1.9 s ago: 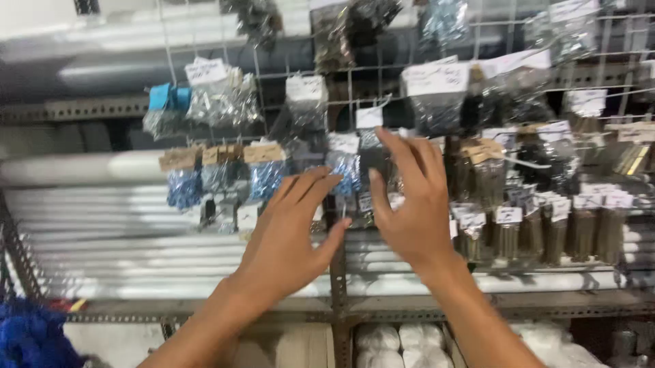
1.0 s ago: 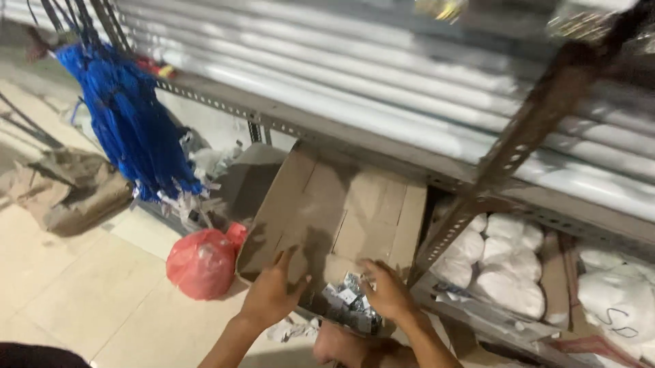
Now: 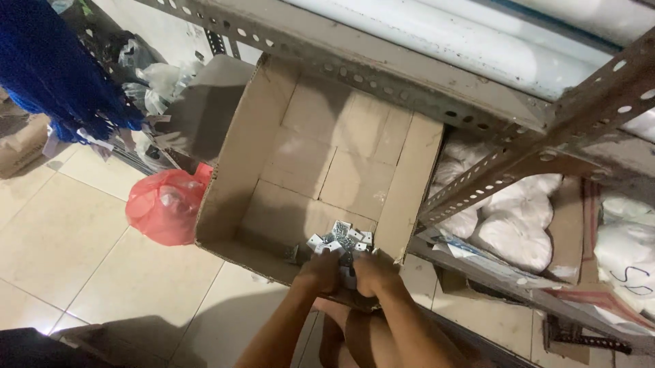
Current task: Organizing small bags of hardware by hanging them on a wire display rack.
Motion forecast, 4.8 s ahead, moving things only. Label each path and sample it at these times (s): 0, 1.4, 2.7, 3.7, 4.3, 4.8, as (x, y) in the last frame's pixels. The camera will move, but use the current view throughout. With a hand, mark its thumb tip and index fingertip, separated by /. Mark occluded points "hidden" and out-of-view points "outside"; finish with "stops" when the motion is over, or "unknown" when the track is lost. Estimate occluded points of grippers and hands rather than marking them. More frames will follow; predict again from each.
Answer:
small bag of screws with white tag: hidden hidden hidden (319, 236) (331, 262) outside
small bag of screws with white tag: hidden hidden hidden (343, 239) (362, 260) outside
left hand: (330, 281)/(336, 258) (316, 260)/(310, 253) (286, 262)/(286, 245) (323, 248)/(313, 243) (327, 285)/(327, 272) outside
right hand: (364, 281)/(361, 270) (343, 257)/(342, 245) (343, 258)/(336, 251) (347, 248)/(349, 237) (369, 268)/(369, 258) outside/(470, 367)

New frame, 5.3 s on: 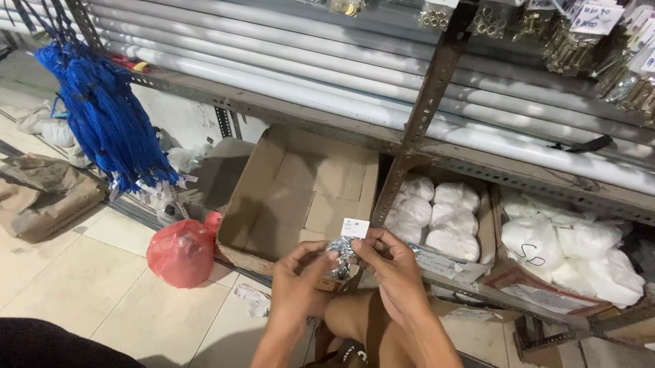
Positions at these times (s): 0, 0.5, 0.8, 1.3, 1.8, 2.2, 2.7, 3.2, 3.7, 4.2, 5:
small bag of screws with white tag: (338, 256) (335, 236) (359, 245) (431, 177) outside hidden hidden hidden hidden outside outside
small bag of screws with white tag: (353, 238) (361, 237) (376, 229) (449, 166) outside hidden outside hidden hidden hidden hidden
left hand: (335, 260)/(333, 247) (322, 261)/(321, 247) (349, 268)/(341, 255) (408, 213)/(405, 207) (541, 56)/(553, 27) outside unknown
right hand: (357, 247)/(354, 237) (365, 249)/(366, 236) (378, 246)/(387, 233) (450, 196)/(462, 185) outside unknown

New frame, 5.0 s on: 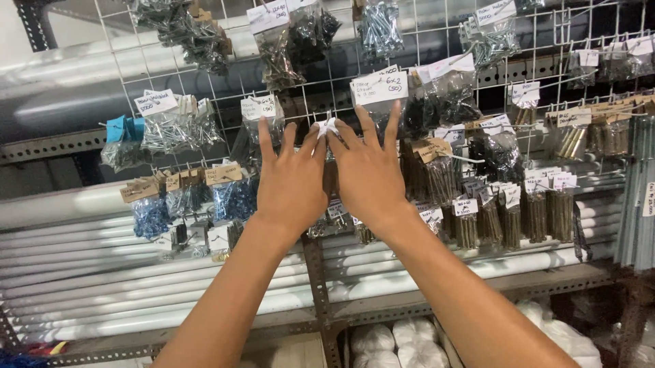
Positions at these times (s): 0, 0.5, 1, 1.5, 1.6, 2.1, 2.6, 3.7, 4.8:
small bag of screws with white tag: (327, 134) (318, 144) stops
left hand: (314, 175)/(320, 138) (267, 244)/(256, 192) (230, 332)/(210, 275) outside/(203, 360) outside outside outside outside outside
right hand: (347, 159)/(332, 133) (329, 208)/(326, 178) (279, 314)/(273, 278) (254, 366)/(250, 337) outside/(253, 353) outside outside outside outside

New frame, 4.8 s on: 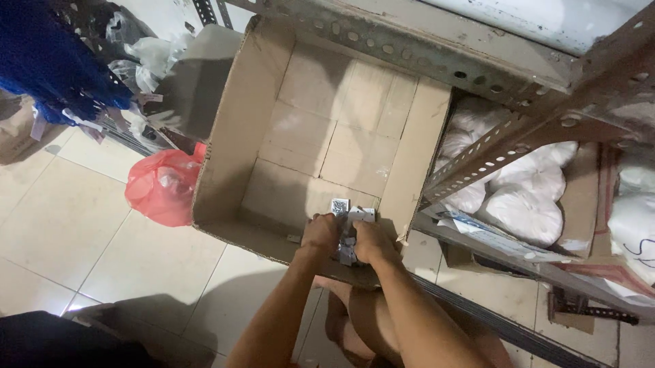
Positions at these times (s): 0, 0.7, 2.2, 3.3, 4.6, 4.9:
small bag of screws with white tag: hidden (319, 199) (326, 237) (652, 264) hidden hidden
small bag of screws with white tag: hidden (355, 209) (356, 214) outside hidden hidden
left hand: (335, 233)/(333, 231) (322, 200)/(313, 198) (318, 236)/(333, 225) (654, 339)/(590, 272) unknown
right hand: (357, 245)/(356, 224) (359, 208)/(357, 203) (365, 213)/(360, 211) outside unknown

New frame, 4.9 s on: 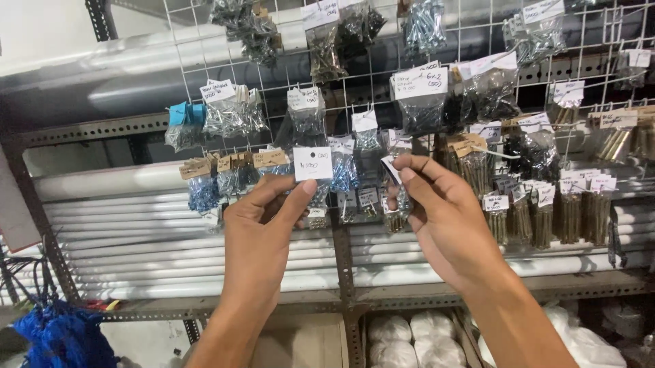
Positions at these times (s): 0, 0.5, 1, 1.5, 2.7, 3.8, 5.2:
small bag of screws with white tag: (313, 174) (345, 149) (361, 122) (361, 129) hidden hidden hidden
small bag of screws with white tag: (396, 184) (419, 173) (394, 121) (393, 123) (367, 134) (361, 132) hidden
left hand: (309, 190)/(314, 189) (341, 162)/(336, 149) (349, 124)/(353, 109) (349, 131)/(354, 114) (360, 158)/(352, 145) (357, 159)/(347, 143) outside/(258, 362)
right hand: (407, 177)/(392, 163) (411, 165)/(394, 164) (394, 114)/(409, 99) (393, 112)/(405, 100) (377, 121)/(372, 111) (367, 129)/(364, 123) outside/(295, 348)

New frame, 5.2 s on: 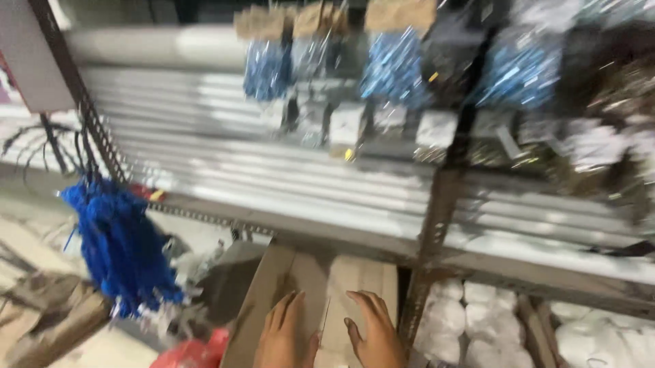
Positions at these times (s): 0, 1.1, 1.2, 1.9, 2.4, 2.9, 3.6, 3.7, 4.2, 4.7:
small bag of screws with white tag: hidden hidden hidden hidden hidden outside (344, 365) outside (338, 366) (342, 358)
left hand: (316, 338)/(302, 296) outside outside outside outside outside outside outside (326, 367)/outside outside
right hand: (349, 324)/(347, 296) outside outside outside outside outside (337, 367)/(341, 358) outside/(346, 353) outside/(342, 367) (340, 355)/(352, 347)

